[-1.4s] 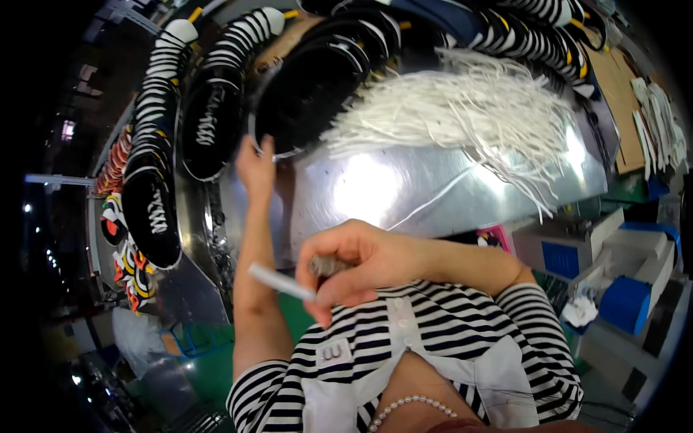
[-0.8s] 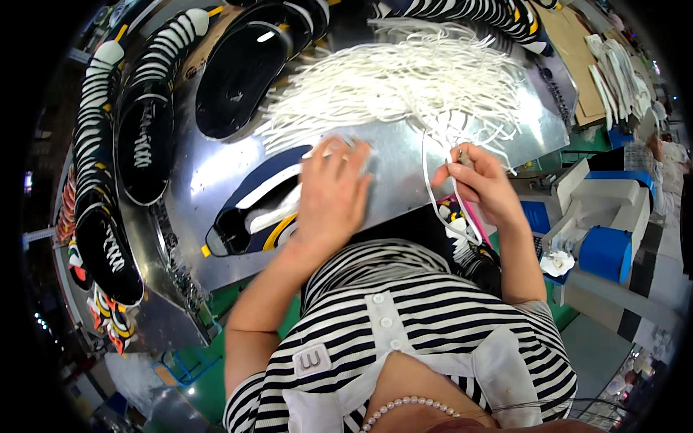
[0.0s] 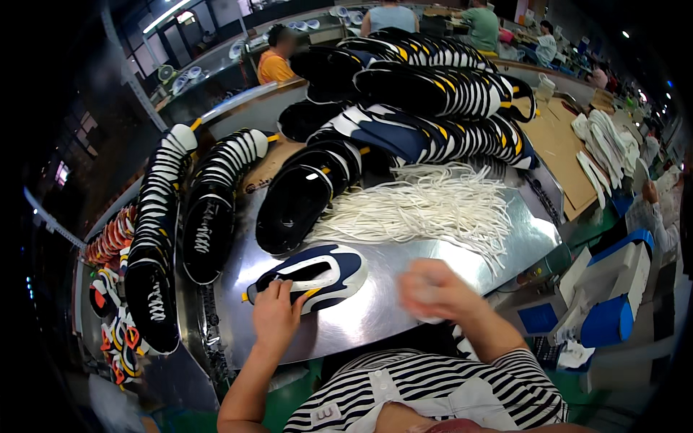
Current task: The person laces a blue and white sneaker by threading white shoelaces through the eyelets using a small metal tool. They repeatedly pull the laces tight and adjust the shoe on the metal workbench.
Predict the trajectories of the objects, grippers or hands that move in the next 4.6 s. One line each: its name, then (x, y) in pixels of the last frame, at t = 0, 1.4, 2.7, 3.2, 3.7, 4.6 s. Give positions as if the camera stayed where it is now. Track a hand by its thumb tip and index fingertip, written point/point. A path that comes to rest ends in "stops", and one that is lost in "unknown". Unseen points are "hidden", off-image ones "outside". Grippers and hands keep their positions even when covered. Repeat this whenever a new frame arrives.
navy and white sneaker upper: (311, 279) (323, 284) (323, 290) (283, 257) (326, 285) (336, 284)
white shoelace: hidden (360, 324) (366, 316) (322, 297) (363, 294) (363, 270)
small metal lacing hook tool: (424, 292) (364, 292) (380, 291) (427, 356) (368, 263) (374, 290)
left hand: (303, 297)/(292, 283) (342, 288)/(349, 287) (337, 310)/(333, 300) (278, 274)/(269, 261) (345, 297)/(339, 287) (352, 288)/(345, 283)
right hand: (411, 297)/(408, 294) (363, 295)/(361, 288) (365, 294)/(369, 289) (418, 361)/(417, 356) (353, 268)/(350, 266) (370, 293)/(375, 290)

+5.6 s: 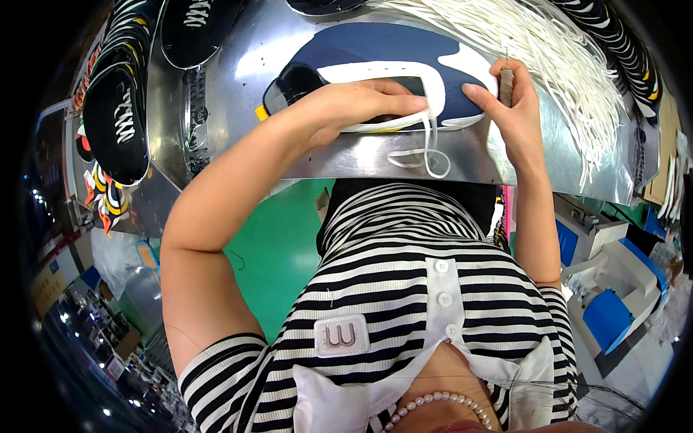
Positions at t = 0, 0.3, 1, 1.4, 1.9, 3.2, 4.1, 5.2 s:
navy and white sneaker upper: (384, 76) (388, 78) (450, 96) (461, 90) (426, 88) (422, 86) (410, 96) (412, 82)
white shoelace: (431, 152) (435, 144) (269, 80) (482, 121) (473, 122) (451, 128) (426, 90) (448, 86)
small metal lacing hook tool: (506, 82) (507, 91) (555, 121) (538, 113) (494, 93) hidden hidden hidden
left hand: (422, 104)/(411, 112) (405, 88)/(402, 85) (149, 95)/(145, 96) (467, 83)/(466, 72) (436, 103)/(409, 105) (443, 99)/(435, 105) (352, 132)/(340, 109) (432, 122)/(420, 109)
right hand: (465, 89)/(489, 76) (474, 89)/(491, 85) (534, 114)/(539, 111) (515, 105)/(512, 97) (468, 89)/(474, 72) (463, 98)/(468, 94) (469, 70)/(477, 62) (442, 117)/(449, 107)

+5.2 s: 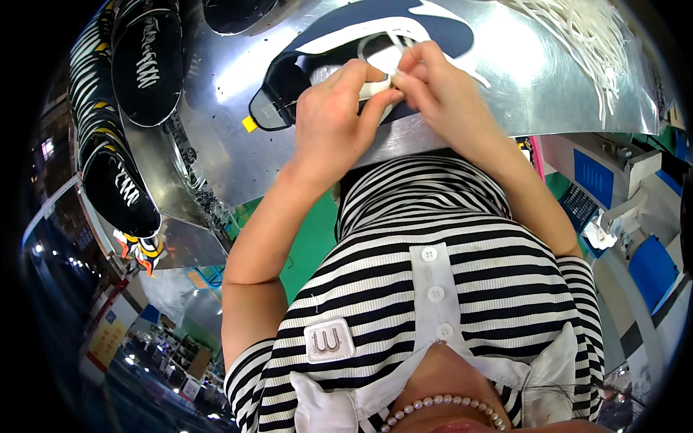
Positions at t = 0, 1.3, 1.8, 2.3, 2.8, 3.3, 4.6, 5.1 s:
navy and white sneaker upper: (357, 56) (355, 79) (358, 65) (371, 78) (344, 47) (356, 38) (353, 53) (364, 72)
white shoelace: (401, 45) (402, 86) (396, 100) (412, 72) (404, 66) (411, 73) (390, 49) (398, 104)
small metal lacing hook tool: hidden (402, 35) (437, 51) (466, 68) (466, 193) (447, 159) hidden hidden
left hand: (395, 92)/(376, 82) (374, 72)/(344, 57) (376, 85)/(359, 59) (350, 76)/(332, 50) (382, 67)/(362, 60) (384, 71)/(373, 51) (400, 82)/(385, 75) (377, 102)/(379, 96)
right hand: (405, 81)/(412, 67) (397, 49)/(395, 35) (384, 73)/(394, 54) (455, 73)/(459, 59) (458, 193)/(453, 176) (422, 149)/(423, 141) (405, 68)/(414, 64) (416, 82)/(403, 63)

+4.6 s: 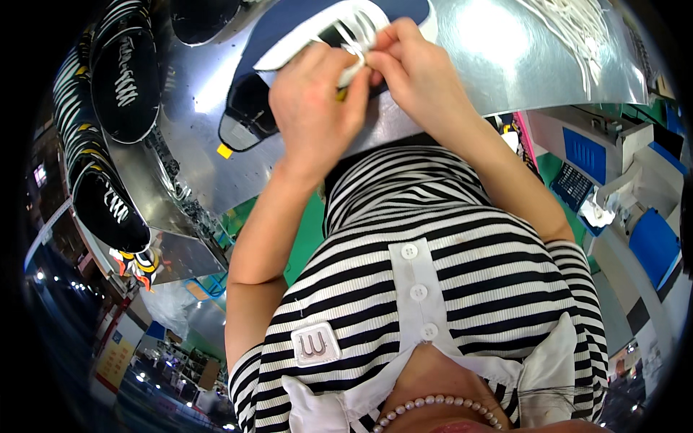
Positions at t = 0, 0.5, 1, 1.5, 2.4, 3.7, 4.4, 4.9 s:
navy and white sneaker upper: (319, 49) (319, 73) (330, 67) (315, 78) (318, 82) (343, 75) (337, 65) (324, 72)
white shoelace: (357, 41) (374, 92) (408, 52) (388, 72) (381, 75) (371, 80) (389, 50) (376, 50)
small metal lacing hook tool: hidden hidden hidden (383, 24) (408, 52) (414, 116) (412, 84) (405, 73)
left hand: (369, 73)/(354, 67) (348, 95)/(348, 89) (370, 96)/(359, 92) (355, 59)/(314, 40) (349, 65)/(316, 39) (337, 47)/(327, 30) (351, 99)/(336, 79) (368, 82)/(335, 69)
right hand: (374, 58)/(383, 53) (386, 71)/(371, 53) unknown

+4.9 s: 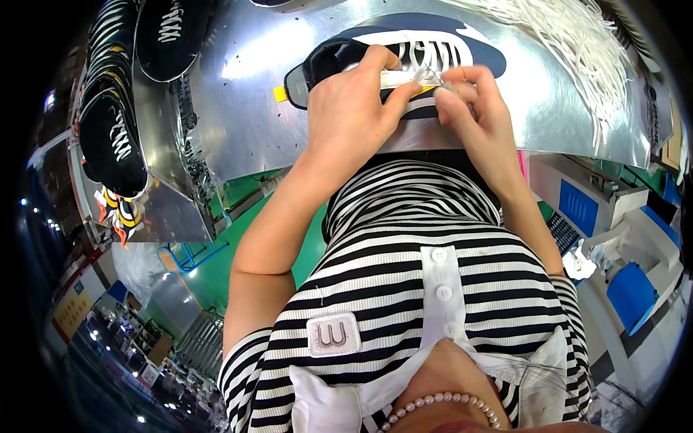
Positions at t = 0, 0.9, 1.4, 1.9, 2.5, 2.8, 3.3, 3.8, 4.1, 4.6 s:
navy and white sneaker upper: (401, 63) (403, 70) (363, 80) (166, 30) (178, 9) stops
navy and white sneaker upper: (276, 3) (276, 3) (276, 3) (276, 3) outside (236, 33) (313, 30) (327, 91) (348, 39) (338, 29)
white shoelace: (426, 63) (167, 10) stops
white shoelace: hidden hidden hidden hidden hidden hidden (482, 94) (374, 66) (414, 33) (396, 45)
small metal lacing hook tool: (453, 89) (476, 40) (449, 46) outside outside outside (418, 19) (420, 63) (462, 44) (439, 63)
left hand: (417, 87)/(390, 67) (402, 121)/(388, 108) (301, 132)/(321, 105) outside outside (324, 78)/(302, 63) (300, 64)/(293, 45) (347, 67)/(347, 94) (341, 20)/(386, 41) (371, 22)/(396, 37)
right hand: (435, 91)/(438, 84) (462, 44)/(470, 31) (423, 46)/(425, 40) outside outside (408, 8)/outside (428, 25)/(427, 21) (390, 71)/(383, 59) (421, 45)/(429, 21) (404, 66)/(425, 44)

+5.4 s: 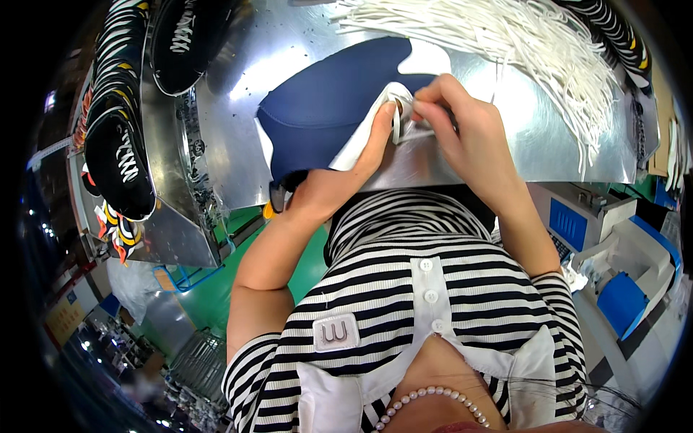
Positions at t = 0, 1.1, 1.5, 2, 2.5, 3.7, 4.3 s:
navy and white sneaker upper: (341, 108) (333, 101) (352, 66) (410, 61) (389, 50) (393, 88) (385, 94)
white shoelace: (401, 114) (378, 65) (361, 63) (414, 83) (449, 132) (445, 82) (447, 104)
small metal lacing hook tool: (435, 113) (407, 74) (395, 79) (441, 129) (503, 225) (461, 120) (466, 126)
left hand: (389, 107)/(390, 97) (367, 129)/(365, 115) (354, 107)/(351, 94) (398, 102)/(402, 87) (387, 61)/(380, 34) (418, 87)/(403, 84) (396, 115)/(409, 102)
right hand: (421, 108)/(429, 104) (383, 87)/(395, 73) (384, 92)/(385, 80) (428, 143)/(434, 139) (488, 230)/(488, 224) (448, 117)/(454, 113) (469, 125)/(471, 113)

